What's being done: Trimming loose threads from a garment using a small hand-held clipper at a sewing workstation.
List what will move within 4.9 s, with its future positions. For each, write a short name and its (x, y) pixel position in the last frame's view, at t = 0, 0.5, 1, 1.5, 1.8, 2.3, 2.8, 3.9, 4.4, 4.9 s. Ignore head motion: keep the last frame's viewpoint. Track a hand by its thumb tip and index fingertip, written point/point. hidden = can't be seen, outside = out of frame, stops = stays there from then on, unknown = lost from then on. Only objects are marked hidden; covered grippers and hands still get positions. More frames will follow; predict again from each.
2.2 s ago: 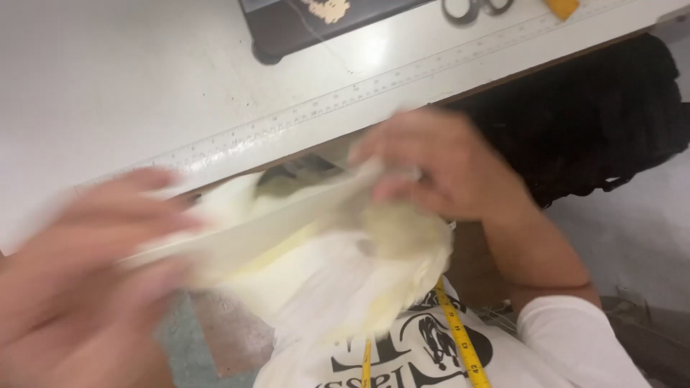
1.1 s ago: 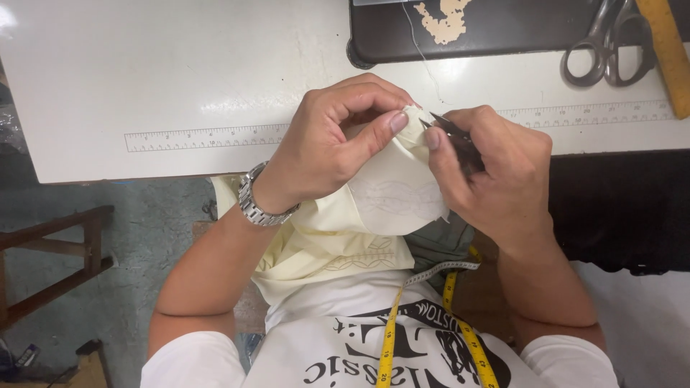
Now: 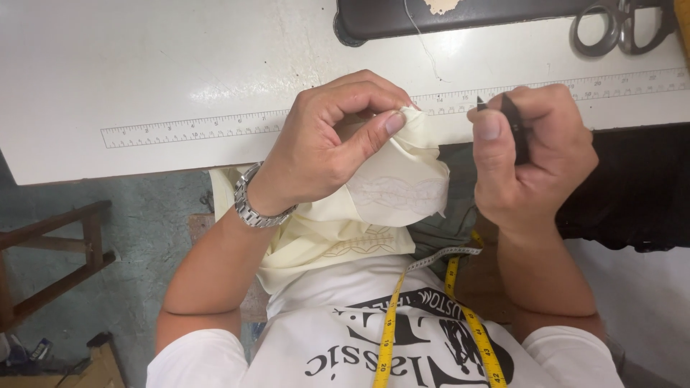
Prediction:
pale yellow embroidered garment: (350, 211) (348, 216) (349, 208) (351, 214) (350, 216) (346, 219) (344, 217) (358, 239) (371, 268) (378, 266)
small black thread clipper: (512, 124) (472, 154) (486, 142) (484, 149) (449, 150) (447, 147) (529, 111) (485, 199) (504, 255) (544, 269)
left hand: (402, 117)/(409, 123) (411, 127)/(417, 136) (404, 124)/(411, 124) (407, 128)/(412, 130) (407, 126)/(412, 132) (410, 127)/(414, 131) (408, 132)/(412, 142) (415, 180)/(420, 176) (438, 246)/(437, 243) (438, 241)/(441, 236)
right hand: (482, 113)/(487, 116) (433, 147)/(435, 143) (452, 135)/(463, 124) (435, 126)/(448, 108) (439, 112)/(440, 127) (425, 123)/(436, 123) (482, 105)/(488, 103) (431, 182)/(441, 174) (456, 243)/(458, 239) (503, 262)/(499, 250)

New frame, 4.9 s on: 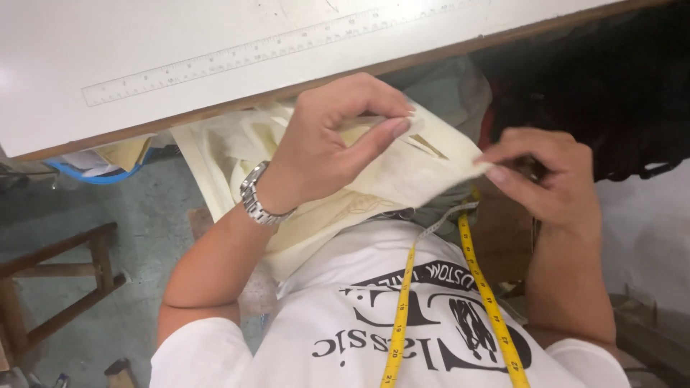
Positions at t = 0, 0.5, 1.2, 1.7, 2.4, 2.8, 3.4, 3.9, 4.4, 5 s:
pale yellow embroidered garment: (361, 189) (358, 172) (332, 181) (339, 177) (356, 162) (365, 166) (364, 156) stops
small black thread clipper: (528, 168) (458, 169) (361, 171) (390, 128) (460, 72) (408, 138) (380, 143) (378, 141) (383, 144) (394, 138)
left hand: (406, 125)/(409, 121) (254, 145)/(236, 133) (288, 148)/(291, 144) (297, 155)/(296, 133) (319, 141)/(326, 149) (332, 131)/(339, 126) (344, 142)/(345, 129) (345, 142)/(345, 131) (349, 143)/(350, 131) (355, 148)/(356, 136)

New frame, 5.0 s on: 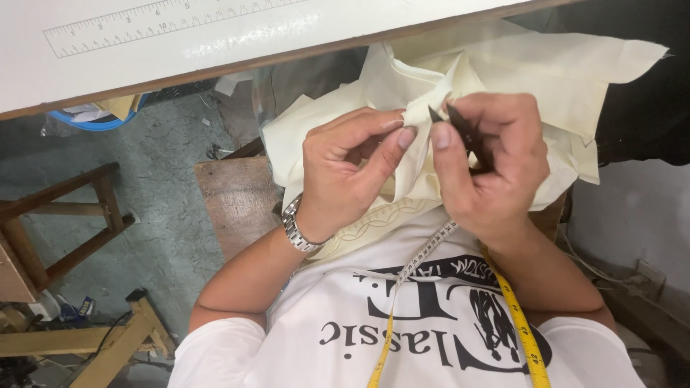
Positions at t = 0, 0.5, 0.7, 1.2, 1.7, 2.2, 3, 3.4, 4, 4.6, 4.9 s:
pale yellow embroidered garment: (426, 151) (434, 147) (435, 148) (435, 148) (432, 149) (427, 144) (399, 191) (379, 176) (431, 168) (445, 163) (441, 162)
small black thread clipper: (466, 134) (448, 140) (447, 137) (449, 143) (448, 143) (474, 134) (453, 107) (480, 87) (511, 132) (475, 131) (475, 131)
left hand: (409, 137)/(412, 122) (407, 133)/(411, 120) (407, 133)/(410, 119) (410, 135)/(411, 124) (410, 136)/(413, 121) (403, 132)/(402, 123) (382, 167)/(380, 162) (385, 133)/(387, 124) (422, 125)/(420, 103) (415, 121)/(412, 95) (415, 122)/(411, 99)
right hand: (437, 125)/(455, 110) (423, 136)/(439, 118) (422, 134)/(438, 116) (423, 141)/(442, 122) (427, 135)/(443, 118) (437, 135)/(452, 103) (425, 130)/(419, 107) (433, 98)/(437, 80) (477, 121)/(492, 92) (450, 111)/(445, 91) (449, 115)/(444, 93)

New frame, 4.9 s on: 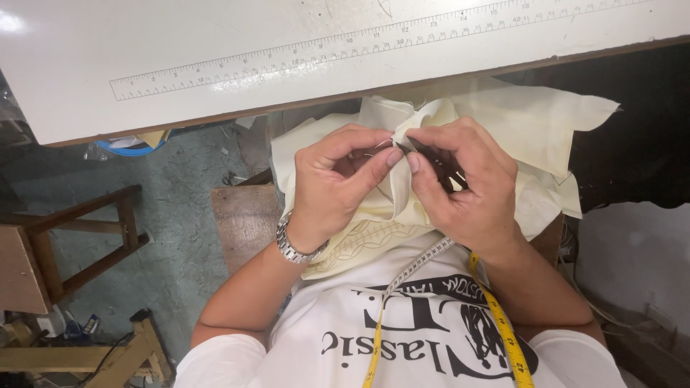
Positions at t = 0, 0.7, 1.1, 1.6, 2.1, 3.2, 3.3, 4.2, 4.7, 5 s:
pale yellow embroidered garment: (415, 189) (412, 185) (411, 187) (407, 185) (418, 172) (426, 171) (423, 171) (422, 171) (416, 171) (413, 173)
small black thread clipper: (438, 163) (441, 167) (439, 167) (434, 169) (470, 161) (473, 160) (469, 172) (447, 182) (453, 186) (443, 180)
left hand: (392, 154)/(389, 134) (398, 156)/(395, 138) (399, 158)/(396, 140) (399, 156)/(395, 140) (403, 167)/(398, 152) (407, 177)/(404, 162) (405, 175)/(401, 161) (405, 174)/(401, 160) (401, 170)/(396, 156) (401, 173)/(396, 158)
right hand: (417, 149)/(411, 131) (420, 156)/(420, 140) (421, 155)/(420, 137) (421, 157)/(420, 139) (458, 150)/(465, 135) (447, 155)/(455, 139) (446, 161)/(451, 146) (424, 172)/(428, 155) (431, 174)/(438, 157) (421, 170)/(425, 153)

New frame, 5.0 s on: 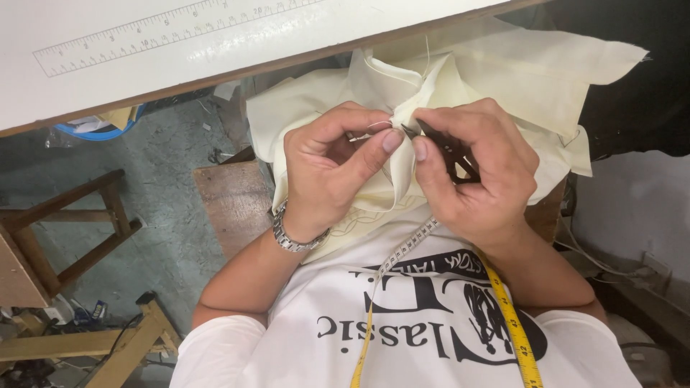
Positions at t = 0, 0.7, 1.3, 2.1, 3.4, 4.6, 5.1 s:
pale yellow embroidered garment: (410, 140) (419, 138) (395, 161) (391, 163) (372, 172) (377, 160) (363, 147)
small black thread clipper: (445, 145) (495, 147) (442, 138) (432, 118) (380, 127) (408, 91) (409, 101)
left hand: (395, 140)/(389, 123) (401, 147)/(397, 131) (385, 150)/(382, 130) (376, 125)/(377, 125) (349, 134)/(342, 143) (334, 117)/(328, 98) (334, 104)/(328, 84)
right hand: (418, 135)/(423, 115) (471, 131)/(485, 113) (397, 149)/(414, 105) (386, 130)/(396, 110) (372, 121)/(371, 110) (356, 94)/(365, 59) (368, 99)/(395, 73)

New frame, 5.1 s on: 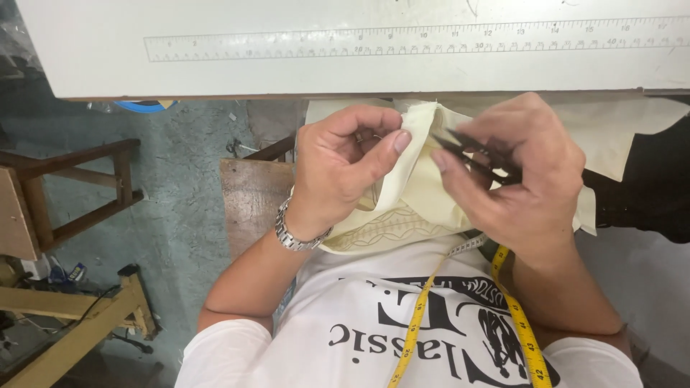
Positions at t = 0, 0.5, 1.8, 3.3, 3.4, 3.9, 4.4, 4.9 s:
pale yellow embroidered garment: (420, 183) (423, 171) (381, 198) (350, 204) (356, 209) (359, 206) (364, 203) (365, 196)
small black thread clipper: (477, 155) (471, 142) (384, 170) (383, 171) (378, 173) (381, 170) (380, 168) (382, 163)
left hand: (404, 140)/(401, 122) (410, 142)/(408, 130) (345, 173)/(334, 165) (317, 169)/(308, 165) (323, 167)/(312, 163) (327, 168)/(320, 162) (329, 165)/(324, 160) (332, 159)/(327, 155)
right hand: (437, 144)/(471, 129) (440, 135)/(455, 109) (364, 153)/(363, 153) (358, 171)/(358, 142) (356, 172)/(365, 147) (361, 170)/(371, 142) (360, 169)/(370, 140) (361, 163)/(374, 135)

